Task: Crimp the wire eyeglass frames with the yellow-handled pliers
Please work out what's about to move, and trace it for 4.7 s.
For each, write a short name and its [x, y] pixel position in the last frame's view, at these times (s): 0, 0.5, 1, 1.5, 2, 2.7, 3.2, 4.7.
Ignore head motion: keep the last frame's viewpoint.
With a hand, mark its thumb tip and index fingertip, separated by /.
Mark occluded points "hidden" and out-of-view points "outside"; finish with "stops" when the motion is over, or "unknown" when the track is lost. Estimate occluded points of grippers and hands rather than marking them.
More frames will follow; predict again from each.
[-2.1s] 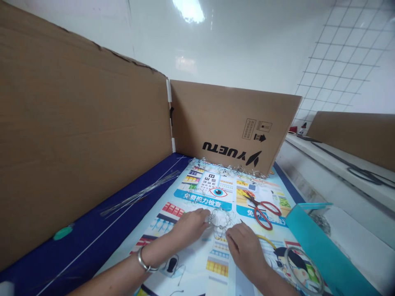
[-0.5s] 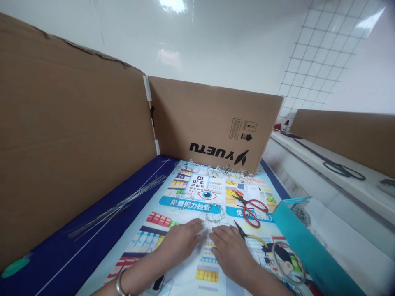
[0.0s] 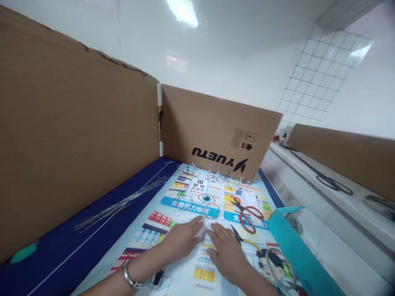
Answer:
thin silver wire eyeglass frame: [209, 221] [210, 219] [212, 218] [211, 218] [211, 218] [211, 218] [211, 219] [198, 225]
left hand: [198, 238]/[206, 223] [202, 236]/[206, 222] [199, 238]/[206, 223] [201, 236]/[206, 220] [202, 236]/[207, 223] [201, 236]/[206, 223] [202, 235]/[207, 222] [187, 203]/[188, 206]

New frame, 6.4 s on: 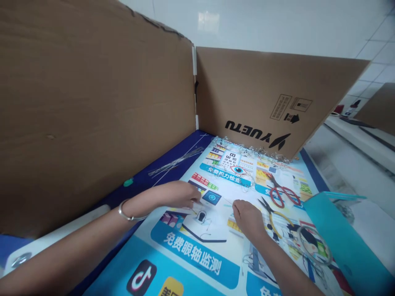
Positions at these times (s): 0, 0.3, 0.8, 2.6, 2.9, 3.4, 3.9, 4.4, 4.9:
thin silver wire eyeglass frame: [217, 203] [216, 205] [207, 208] hidden [224, 199] stops
bent wire eyeglass frame piece: hidden hidden hidden [249, 263] [248, 265] [241, 260] [218, 244] [209, 234] [207, 234]
right hand: [236, 207]/[235, 209] [236, 204]/[236, 207] [210, 189]/[212, 192] [255, 258]/[250, 252] [252, 252]/[252, 256] [247, 264]/[245, 248] [226, 253]/[224, 248] [232, 238]/[228, 233] [217, 240]/[216, 239]

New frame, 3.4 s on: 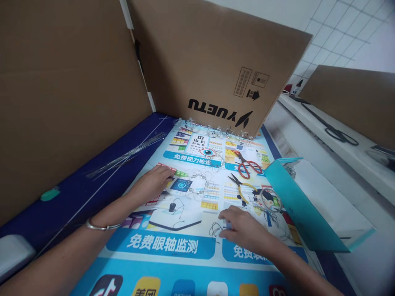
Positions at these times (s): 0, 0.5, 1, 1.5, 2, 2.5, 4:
yellow-handled pliers: [241, 186] [241, 186] [241, 186] [241, 186] [241, 186] [241, 186] [226, 183]
bent wire eyeglass frame piece: [216, 231] [194, 225] [182, 219] [180, 220] [178, 220] [178, 215] [178, 215]
left hand: [171, 180]/[175, 176] [170, 178]/[175, 176] [170, 179]/[175, 176] [170, 179]/[176, 174] [170, 179]/[176, 174] [171, 179]/[176, 177] [169, 194]/[167, 197]
right hand: [222, 233]/[219, 220] [202, 230]/[200, 226] [206, 216]/[202, 212] [191, 223]/[191, 221] [180, 238]/[181, 231] [213, 194]/[213, 190] [227, 193]/[229, 183]

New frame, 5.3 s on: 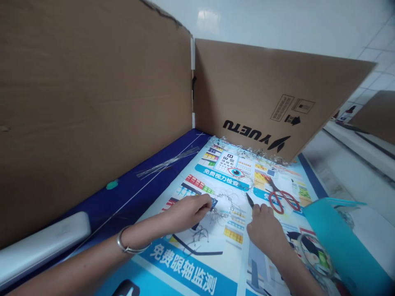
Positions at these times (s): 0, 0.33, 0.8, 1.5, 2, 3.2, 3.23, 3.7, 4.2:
yellow-handled pliers: hidden [254, 215] [255, 212] [247, 219] [246, 223] [237, 226] stops
thin silver wire eyeglass frame: [222, 211] [226, 209] [234, 208] [232, 217] [235, 218] [226, 213] stops
left hand: [206, 208]/[208, 212] [217, 199]/[223, 202] [231, 199]/[230, 203] [233, 208]/[231, 214] [234, 211]/[234, 217] [224, 197]/[231, 197] [224, 197]/[231, 197] [226, 200]/[229, 200] [224, 203]/[231, 203]

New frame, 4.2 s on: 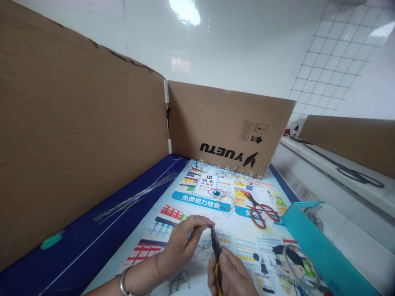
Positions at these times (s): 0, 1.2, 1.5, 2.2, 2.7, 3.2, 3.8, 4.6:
left hand: [202, 227]/[210, 226] [203, 227]/[209, 225] [203, 227]/[209, 225] [206, 225]/[208, 226] [207, 223]/[206, 228] [206, 219]/[205, 223] [207, 221]/[206, 224] [208, 222]/[207, 225]
right hand: [221, 250]/[212, 268] [221, 251]/[213, 266] [222, 249]/[214, 268] [216, 250]/[216, 265] [218, 252]/[221, 261] [217, 260]/[217, 262] [218, 253]/[217, 264] [218, 250]/[219, 265]

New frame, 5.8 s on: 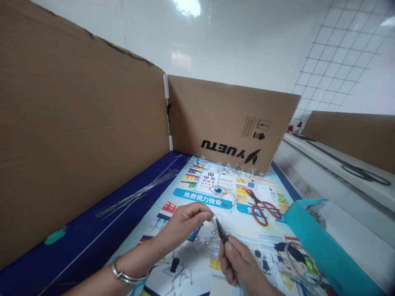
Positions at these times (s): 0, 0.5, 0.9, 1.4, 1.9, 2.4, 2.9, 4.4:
yellow-handled pliers: [225, 242] [224, 244] [217, 249] [217, 249] [217, 250] [218, 249] [219, 248] [220, 244]
right hand: [226, 242]/[223, 258] [226, 238]/[223, 257] [218, 250]/[215, 265] [218, 249]/[214, 264] [217, 248]/[213, 265] [218, 246]/[214, 264] [222, 244]/[217, 264] [221, 244]/[216, 259]

